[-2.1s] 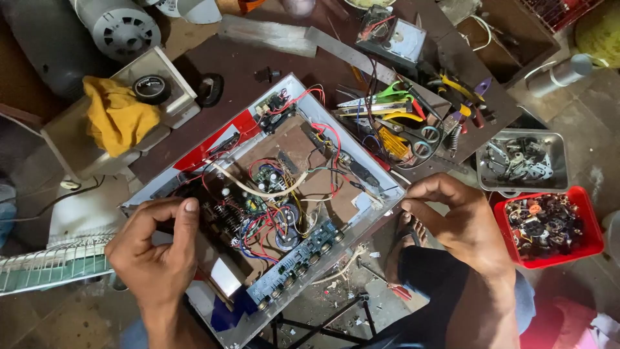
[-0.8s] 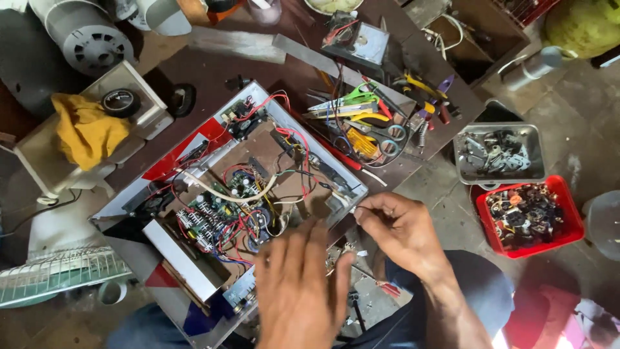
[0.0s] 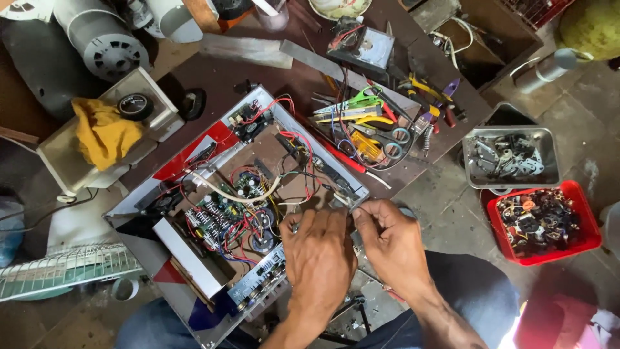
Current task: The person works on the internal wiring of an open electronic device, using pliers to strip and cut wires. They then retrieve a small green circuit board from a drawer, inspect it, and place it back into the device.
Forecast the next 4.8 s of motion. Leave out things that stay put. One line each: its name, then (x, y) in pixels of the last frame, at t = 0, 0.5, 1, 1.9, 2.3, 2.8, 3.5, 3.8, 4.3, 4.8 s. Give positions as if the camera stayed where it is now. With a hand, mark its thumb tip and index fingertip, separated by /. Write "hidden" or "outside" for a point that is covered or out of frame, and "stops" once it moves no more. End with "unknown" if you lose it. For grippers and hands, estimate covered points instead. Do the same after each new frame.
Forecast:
left hand: (340, 234)/(343, 213) (340, 226)/(351, 225) (340, 224)/(357, 208) (329, 216)/(343, 218) (328, 221)/(341, 213) (330, 198)/(331, 196) (297, 204)/(348, 188) (294, 208)/(341, 194) (318, 201)/(339, 192) (332, 198)/(334, 205)
right hand: (358, 213)/(356, 220) (359, 216)/(365, 207) (360, 209)/(369, 197) (353, 213)/(361, 197) (354, 218)/(358, 191) (354, 219)/(361, 198) (357, 221)/(362, 190) (354, 224)/(362, 179) (347, 219)/(359, 184) (347, 218)/(359, 181)

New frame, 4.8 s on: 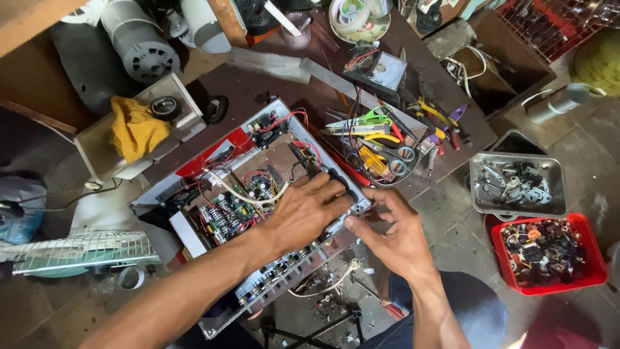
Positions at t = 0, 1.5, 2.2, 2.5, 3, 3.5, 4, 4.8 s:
left hand: (338, 205)/(339, 211) (310, 217)/(336, 212) (317, 211)/(339, 207) (325, 209)/(337, 206) (332, 199)/(334, 199) (317, 228)/(321, 211) (322, 221)/(321, 211) (323, 218)/(333, 212)
right hand: (350, 224)/(364, 191) (348, 218)/(356, 187) (358, 221)/(362, 190) (364, 210)/(369, 187) (365, 211)/(369, 186) (365, 212)/(370, 190) (386, 203)/(395, 181) (426, 175)/(426, 166)

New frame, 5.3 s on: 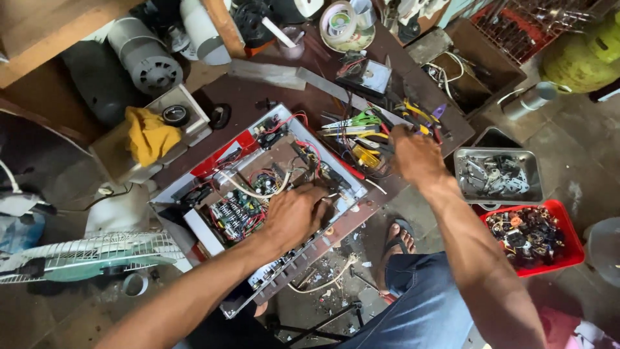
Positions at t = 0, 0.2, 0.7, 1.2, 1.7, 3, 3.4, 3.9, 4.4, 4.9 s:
open amplifier chassis with wiring: (260, 206) (257, 205) (255, 207) (254, 207) (255, 208) (270, 199) stops
yellow lighter: (366, 156) (366, 156) (366, 156) (366, 156) (366, 156) (366, 156) (366, 156) (366, 156) (363, 142) (337, 160)
small cutting pliers with worn yellow handles: hidden (434, 128) (360, 150) (343, 154) (338, 153) (389, 166) (383, 163) (398, 146) (396, 143) (378, 170)
left hand: (325, 208)/(326, 205) (324, 207)/(325, 205) (321, 209)/(323, 205) (325, 210)/(322, 206) (327, 208)/(321, 210) (248, 109)/(250, 110) (249, 117)/(242, 122) (325, 192)/(332, 187) (335, 195)/(336, 188) (341, 171)/(345, 173)
right hand: (393, 171)/(393, 148) (424, 155)/(420, 144) (372, 179)/(352, 177) (351, 179)/(340, 180) (341, 179)/(334, 178) (392, 177)/(384, 169) (385, 170)/(381, 166) (368, 164)/(364, 152) (368, 152)/(368, 138) (339, 168)/(344, 172)

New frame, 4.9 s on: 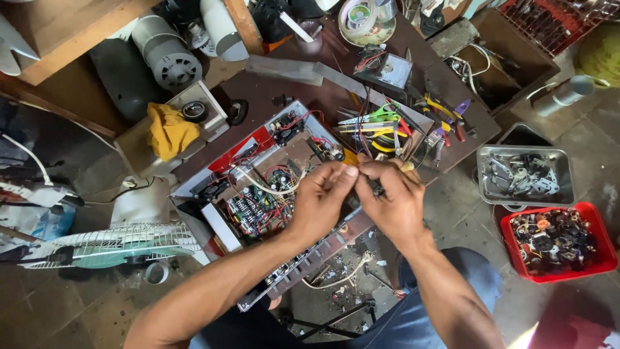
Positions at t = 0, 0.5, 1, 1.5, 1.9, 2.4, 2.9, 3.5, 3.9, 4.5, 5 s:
yellow lighter: (351, 159) (331, 188) (336, 193) (340, 201) (344, 200) (343, 200) (344, 200) (329, 181) (329, 176) stops
small cutting pliers with worn yellow handles: (392, 170) (421, 157) (416, 157) (413, 157) (414, 156) (413, 156) (415, 155) (417, 156) (416, 156) stops
left hand: (354, 170)/(358, 172) (338, 209)/(340, 206) (341, 192)/(343, 186) (336, 195)/(342, 192) (339, 193)/(345, 193) (340, 194)/(345, 191) (339, 192)/(346, 191) (342, 194)/(339, 194) (355, 186)/(340, 188) (357, 188)/(346, 184) (360, 188)/(345, 192)
right hand: (353, 167)/(357, 171) (401, 152)/(400, 156) (390, 155)/(389, 155) (389, 154)/(388, 156) (390, 155)/(388, 157) (388, 156)/(386, 158) (388, 156)/(387, 158) (393, 156)/(391, 159) (390, 156)/(389, 159) (389, 155)/(389, 158) (389, 153)/(390, 153)

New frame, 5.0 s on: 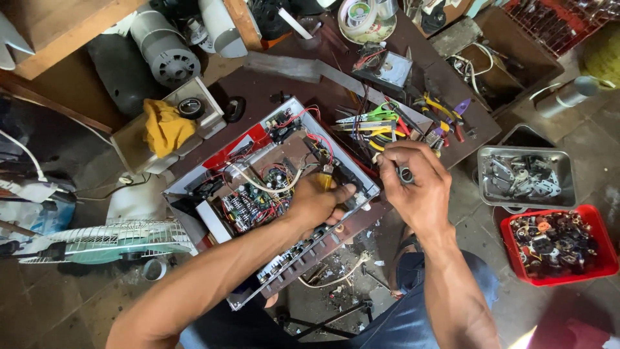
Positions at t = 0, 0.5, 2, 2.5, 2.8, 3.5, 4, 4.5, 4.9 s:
yellow cloth: (168, 127) (168, 127) (217, 101) (128, 90) stops
white lidded compartment box: (170, 128) (170, 128) (170, 128) (177, 131) (165, 128) (177, 127) stops
yellow lighter: (326, 178) (355, 165) (355, 148) hidden hidden hidden hidden hidden hidden
left hand: (354, 190)/(339, 193) (345, 224)/(330, 178) (241, 129)/(238, 85) (151, 134)/(147, 124) (108, 112)/(56, 107) (92, 101)/(92, 120) (131, 127)/(108, 121) (88, 114)/(108, 129) (66, 109)/(88, 124)
right hand: (382, 155)/(383, 155) (378, 159)/(372, 152) (359, 139)/(364, 128) (345, 111)/(343, 108) (231, 93)/(231, 93) (198, 100)/(199, 100) (205, 110)/(209, 101) (188, 100)/(195, 86) (205, 109)/(211, 105)

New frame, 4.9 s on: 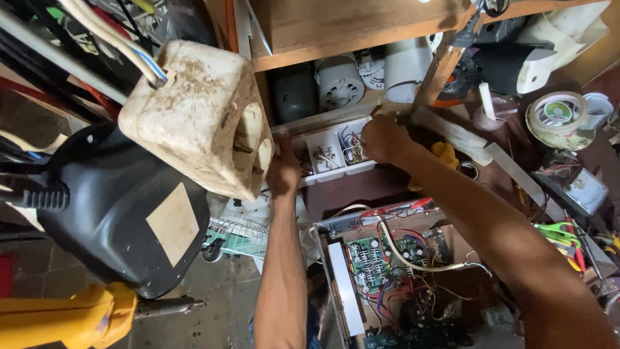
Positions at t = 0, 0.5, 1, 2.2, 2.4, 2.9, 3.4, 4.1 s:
small orange circuit board: hidden (365, 156) (367, 151) (377, 136) (382, 131) (376, 132) (386, 118) (389, 115)
left hand: (277, 116)/(268, 127) (275, 137)/(279, 140) (279, 142)/(289, 151) (284, 142)/(288, 147) (286, 153)/(288, 157) (275, 134)/(268, 135) (302, 140)/(299, 134) (357, 155)/(359, 147)
right hand: (364, 148)/(369, 145) (372, 147)/(370, 143) (367, 144)/(366, 137) (377, 141)/(376, 128) (382, 138)/(377, 127) (373, 141)/(371, 132) (376, 130)/(378, 126) (379, 130)/(376, 117)

